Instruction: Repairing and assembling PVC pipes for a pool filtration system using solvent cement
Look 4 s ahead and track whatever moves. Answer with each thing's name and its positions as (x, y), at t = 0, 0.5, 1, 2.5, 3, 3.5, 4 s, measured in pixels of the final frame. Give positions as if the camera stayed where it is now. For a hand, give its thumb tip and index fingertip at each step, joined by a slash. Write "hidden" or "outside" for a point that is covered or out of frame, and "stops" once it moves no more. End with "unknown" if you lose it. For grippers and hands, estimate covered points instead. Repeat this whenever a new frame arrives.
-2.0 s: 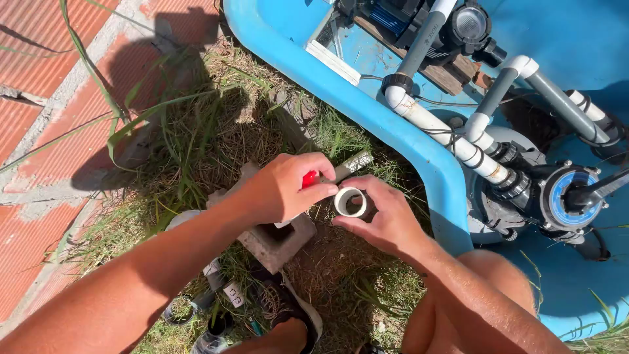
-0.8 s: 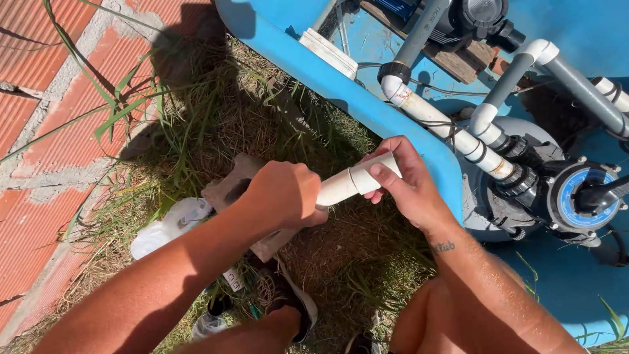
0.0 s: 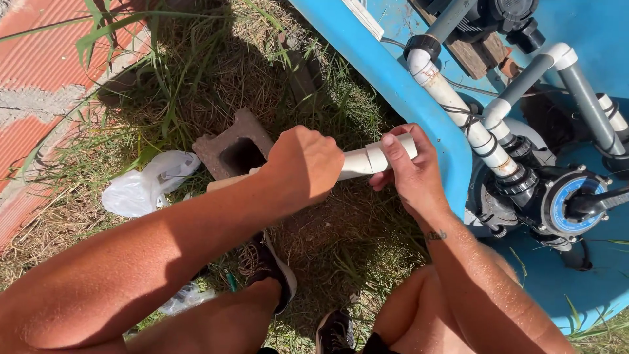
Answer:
white PVC coupling: (391, 153) (404, 146) (376, 168) (383, 174) (404, 158) (387, 161) (374, 166)
white PVC pipe length: (293, 174) (320, 147) (296, 65) (303, 86) (372, 79) (348, 72) (310, 92)
white solvent cement bottle: hidden hidden (273, 126) (291, 141) (247, 140) (242, 130) (243, 132)
left hand: (325, 165)/(314, 172) (323, 158)/(310, 142) (311, 33)/(300, 30) (313, 55)/(311, 70) (259, 81)/(259, 103) (214, 102)/(240, 108) (276, 138)/(231, 93)
right hand: (387, 135)/(385, 140) (373, 155)/(394, 144) (353, 181)/(364, 152) (354, 169)/(371, 142) (375, 147)/(392, 142) (362, 156)/(375, 144) (348, 160)/(363, 148)

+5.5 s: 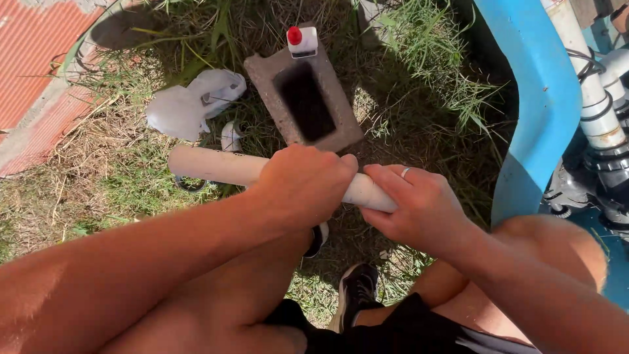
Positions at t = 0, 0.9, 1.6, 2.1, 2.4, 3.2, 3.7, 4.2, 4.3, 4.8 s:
white PVC coupling: (379, 196) (383, 195) (613, 207) outside outside outside (582, 29) (511, 20) stops
white PVC pipe length: (263, 174) (262, 170) (430, 76) outside (502, 101) hidden hidden hidden hidden hidden
left hand: (329, 178)/(331, 175) (332, 176)/(332, 176) (481, 151)/(467, 143) outside (483, 143)/(496, 136) outside (585, 43)/(578, 33) (516, 37)/(512, 10) (520, 36)/(514, 10) (516, 42)/(512, 12)
right hand: (363, 205)/(367, 172) (359, 204)/(364, 177) (570, 219)/outside outside outside outside outside outside outside outside

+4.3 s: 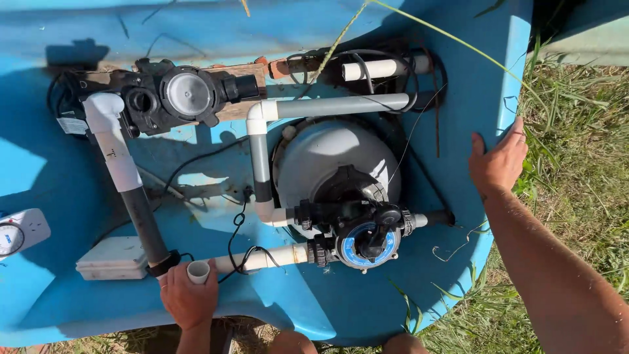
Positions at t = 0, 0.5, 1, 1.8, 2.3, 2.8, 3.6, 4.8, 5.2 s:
white PVC coupling: (199, 272) (198, 281) (192, 302) (205, 278) (294, 123) (330, 80) (335, 82) (273, 83) (194, 289)
left hand: (214, 264)/(194, 266) (217, 268)/(193, 272) (200, 272)/(189, 290) (224, 267)/(200, 272) (305, 134)/(295, 114) (325, 90)/(331, 86) (333, 95)/(332, 88) (287, 91)/(281, 81) (218, 275)/(190, 274)
right hand: (474, 135)/(521, 119) (358, 88)/(346, 59) (408, 80)/(402, 59) (485, 43)/(540, 8) (478, 39)/(537, 9) (476, 48)/(531, 20) (471, 51)/(517, 27) unknown

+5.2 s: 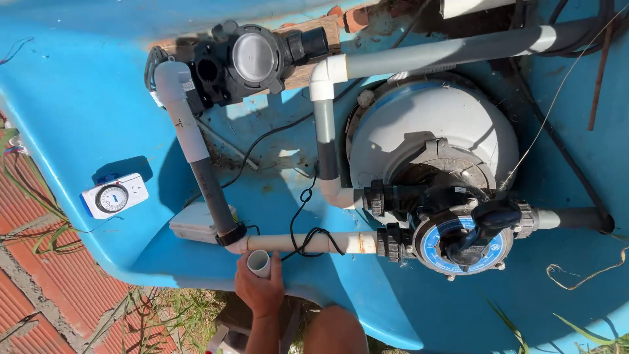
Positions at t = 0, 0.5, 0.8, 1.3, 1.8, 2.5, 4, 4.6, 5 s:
white PVC coupling: (258, 263) (268, 264) outside outside outside outside outside outside outside
white solvent cement bottle: hidden (218, 338) (218, 338) (218, 338) outside outside outside outside outside
red bottle cap: hidden (210, 352) (210, 352) (210, 352) outside hidden hidden hidden hidden
left hand: (282, 252)/(256, 248) (278, 262)/(257, 260) outside outside outside outside outside outside outside

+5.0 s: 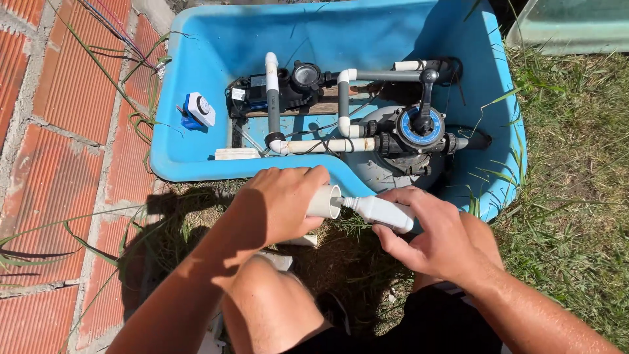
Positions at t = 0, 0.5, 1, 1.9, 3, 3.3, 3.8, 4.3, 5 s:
white PVC coupling: (322, 202) (320, 217) (324, 207) (327, 189) (330, 174) (322, 174) (325, 168) (319, 164) (322, 153)
white solvent cement bottle: (381, 212) (378, 227) (381, 219) (387, 199) (391, 190) (389, 189) (389, 186) (387, 185) (389, 180)
left hand: (317, 221)/(317, 190) (309, 237)/(314, 202) (326, 233)/(327, 193) (323, 209)/(341, 159) (312, 198)/(339, 147) (293, 186)/(321, 151) (285, 180)/(338, 125) (278, 160)/(308, 139) (280, 158)/(322, 111)
right hand: (377, 226)/(383, 197) (375, 238)/(376, 215) (376, 234)/(386, 208) (381, 215)/(389, 189) (388, 204)/(393, 172) (387, 203)/(395, 176) (388, 196)/(397, 175) (383, 202)/(397, 174) (378, 201)/(386, 168)

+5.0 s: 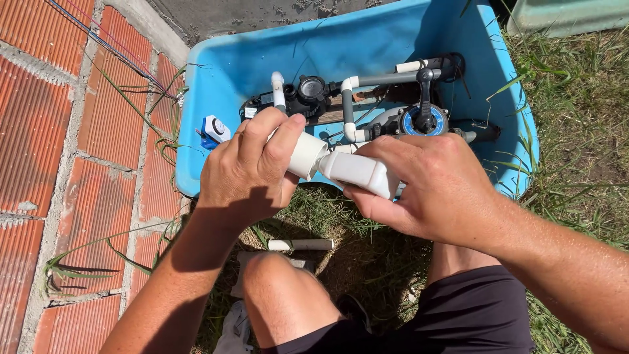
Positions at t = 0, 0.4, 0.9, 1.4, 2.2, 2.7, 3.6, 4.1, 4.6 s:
white PVC coupling: (304, 154) (297, 162) (294, 163) (308, 186) (179, 207) (245, 216) (305, 159) (321, 190) (305, 190)
white solvent cement bottle: (359, 172) (354, 177) (341, 188) (359, 193) (316, 192) (319, 179) (348, 164) (345, 180) (362, 194)
red bottle cap: hidden hidden hidden hidden (278, 200) (320, 166) (345, 146) (328, 168) (354, 181)
left hand: (271, 163)/(296, 119) (264, 148)/(277, 142) (302, 139)/(286, 121) (310, 171)/(306, 142) (247, 210)/(175, 143) (318, 224)/(257, 160) (289, 103)/(287, 120) (303, 174)/(305, 174) (294, 206)/(296, 180)
right hand: (350, 191)/(357, 162) (350, 195)/(355, 165) (336, 206)/(345, 178) (356, 217)/(356, 185) (302, 215)/(316, 180) (297, 205)/(305, 163) (349, 183)/(348, 153) (333, 199)/(340, 174) (351, 213)/(355, 190)

